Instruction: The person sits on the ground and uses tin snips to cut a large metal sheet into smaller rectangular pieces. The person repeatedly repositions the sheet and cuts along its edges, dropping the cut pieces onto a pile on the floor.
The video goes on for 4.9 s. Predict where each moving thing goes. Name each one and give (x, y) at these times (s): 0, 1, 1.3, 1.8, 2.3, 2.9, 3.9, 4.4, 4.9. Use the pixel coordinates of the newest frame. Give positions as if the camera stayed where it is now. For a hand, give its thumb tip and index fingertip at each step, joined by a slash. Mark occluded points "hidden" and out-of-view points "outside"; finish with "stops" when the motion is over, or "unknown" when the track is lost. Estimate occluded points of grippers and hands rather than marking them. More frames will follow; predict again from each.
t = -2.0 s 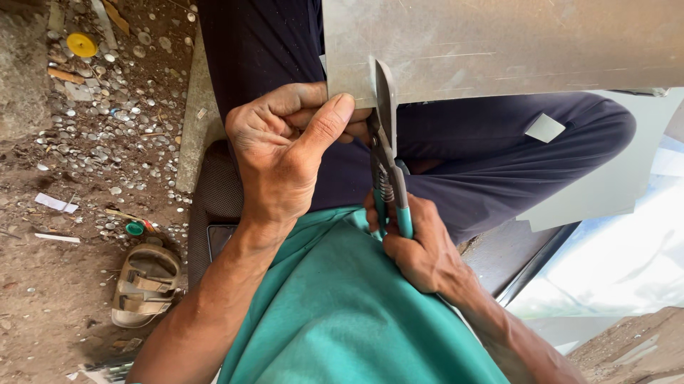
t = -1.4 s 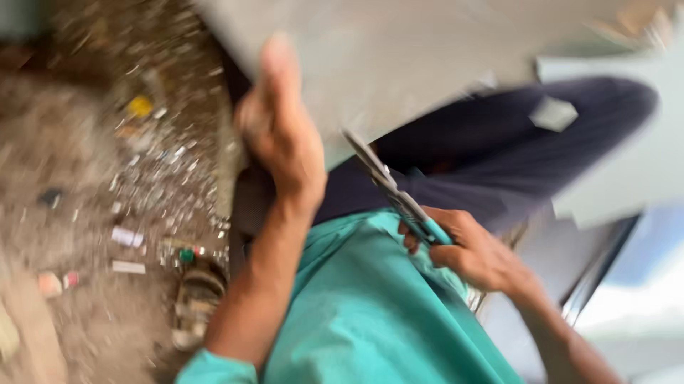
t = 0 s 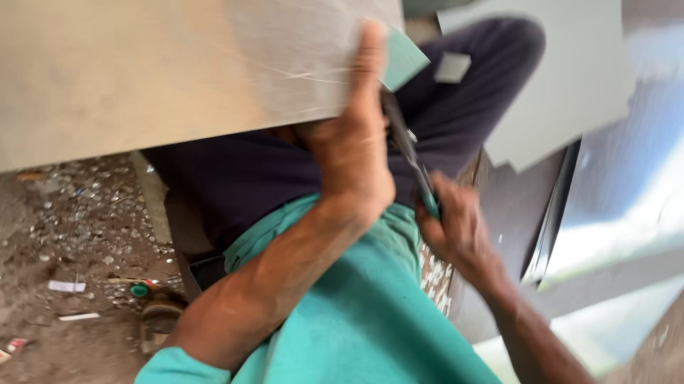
tin snips with teal handles: (409, 153) (321, 159) (317, 145) (327, 142) (437, 151) (412, 132) (429, 157) (407, 147) (312, 139)
large metal sheet: (192, 69) (321, 16) (298, 19) (301, 15) (241, 8) (260, 33) (238, 23) outside outside
left hand: (360, 66)/(350, 59) (227, 113)/(230, 112) (228, 105)/(232, 104) (224, 82)/(232, 98) (360, 65)/(367, 66) (402, 61)/(403, 53) (283, 97)/(295, 78) (194, 24)/(223, 58) (184, 66)/(192, 54)
right hand: (426, 211)/(424, 207) (350, 247)/(317, 209) (335, 231)/(309, 188) (343, 209)/(339, 210) (412, 225)/(399, 181) (393, 206)/(385, 168) (440, 208)/(434, 208) (401, 212)/(387, 207) (334, 230)/(300, 190)

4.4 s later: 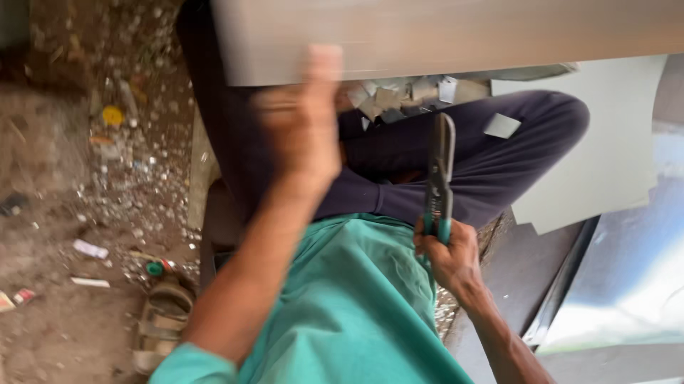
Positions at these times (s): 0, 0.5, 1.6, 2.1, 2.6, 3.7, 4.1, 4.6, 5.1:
tin snips with teal handles: (440, 179) (366, 158) (377, 142) (441, 184) (436, 164) (420, 180) (378, 170) (379, 153) (416, 180)
large metal sheet: (438, 34) (423, 20) (452, 34) (310, 61) (317, 65) (288, 46) (414, 39) (404, 40) (402, 56)
left hand: (304, 44)/(315, 75) (289, 76)/(294, 67) outside (430, 105)/(430, 100) (436, 110)/(433, 103) (80, 9)/(135, 24) (310, 108)/(315, 113) (321, 110)/(326, 111) (342, 48)/(342, 101)
right hand: (428, 239)/(414, 233) (376, 243)/(344, 203) (382, 218)/(378, 212) (424, 253)/(408, 209) (426, 237)/(412, 201) (419, 234)/(411, 236) (391, 247)/(364, 212) (392, 226)/(377, 211) (435, 242)/(410, 211)

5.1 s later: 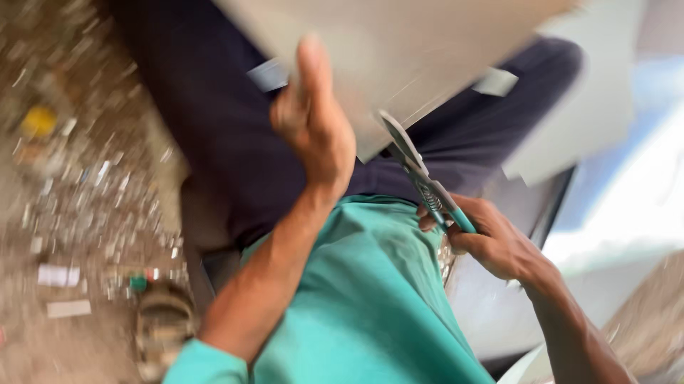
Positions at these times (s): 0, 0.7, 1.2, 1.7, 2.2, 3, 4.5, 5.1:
tin snips with teal handles: (420, 176) (441, 154) (448, 162) (435, 160) (391, 154) (400, 152) (327, 139) (415, 168)
large metal sheet: (395, 51) (309, 56) (308, 58) outside hidden hidden hidden hidden
large metal sheet: hidden hidden hidden hidden hidden outside outside (254, 48)
left hand: (322, 52)/(330, 112) (438, 97)/(436, 86) (437, 90)/(430, 77) (350, 94)/(355, 56) unknown
right hand: (449, 241)/(417, 210) (416, 228)/(408, 186) (458, 212)/(454, 205) (429, 220)/(423, 220) (391, 210)/(382, 209) (404, 217)/(392, 216) (375, 211)/(357, 204) (405, 246)/(387, 198)

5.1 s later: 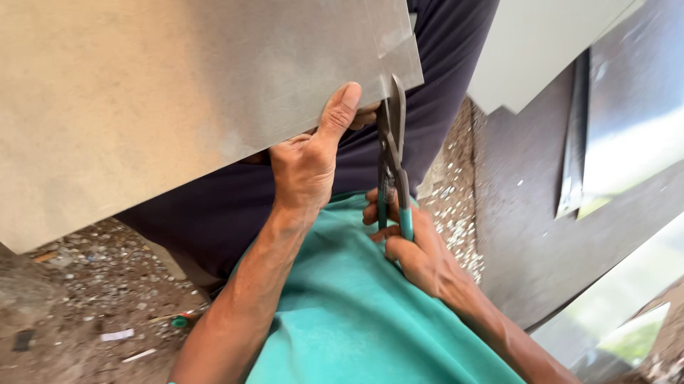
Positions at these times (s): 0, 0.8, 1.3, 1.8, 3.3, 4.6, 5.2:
tin snips with teal handles: (394, 162) (402, 136) (413, 160) (339, 174) (440, 160) (423, 126) (404, 145)
large metal sheet: (192, 91) (170, 82) (187, 84) (320, 14) (240, 22) (195, 43) (86, 38)
left hand: (355, 96)/(348, 82) (344, 70)/(336, 58) (11, 220)/(71, 185) (190, 152)/(193, 144) (327, 72)/(327, 99) (359, 63)/(360, 48) (61, 88)/(137, 11)
right hand: (394, 247)/(372, 197) (434, 198)/(432, 190) (432, 216)/(428, 219) (376, 256)/(339, 220) (433, 234)/(410, 185) (441, 187)/(442, 183) (399, 205)/(395, 203)

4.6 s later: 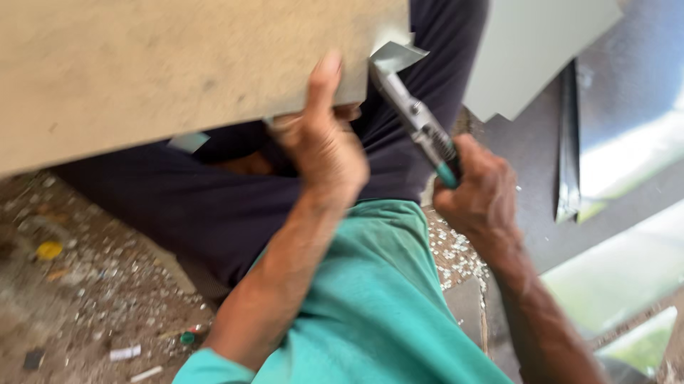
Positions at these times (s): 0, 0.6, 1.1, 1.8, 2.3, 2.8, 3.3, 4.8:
tin snips with teal handles: (417, 115) (400, 135) (362, 145) (251, 159) (256, 150) (402, 150) (386, 131) (364, 151)
large metal sheet: (192, 64) (75, 92) (101, 74) (147, 59) (154, 62) (164, 97) (184, 83) (280, 6)
left hand: (335, 58)/(336, 46) (78, 106)/(135, 38) outside/(42, 187) (135, 170)/(139, 165) (31, 112)/(103, 144) (307, 98)/(307, 88) (345, 85)/(336, 74) (221, 143)/(234, 137)
right hand: (443, 172)/(444, 169) (404, 195)/(400, 194) (391, 203)/(377, 200) (311, 227)/(273, 201) (307, 206)/(308, 205) (405, 234)/(380, 193) (395, 217)/(374, 176) (401, 225)/(376, 206)

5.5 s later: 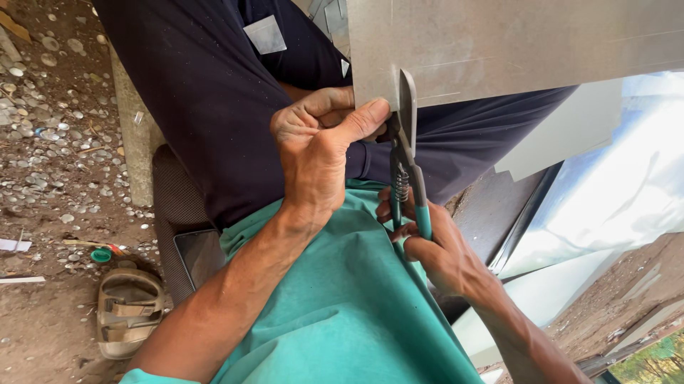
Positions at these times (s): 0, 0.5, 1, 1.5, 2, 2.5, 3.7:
tin snips with teal handles: (406, 158) (411, 153) (478, 182) (468, 162) (465, 160) (474, 198) (408, 142)
large metal sheet: (508, 43) (512, 53) outside outside outside outside hidden
left hand: (379, 104)/(375, 96) outside/(379, 43) (474, 92)/(477, 84) (495, 100)/(496, 91) (498, 108)/(499, 105) (544, 133)/(524, 113) outside
right hand: (415, 249)/(385, 206) (418, 227)/(415, 231) (433, 240)/(428, 198) (426, 223)/(428, 180) (421, 215)/(416, 201) (447, 237)/(444, 226) (387, 173)/(379, 165)

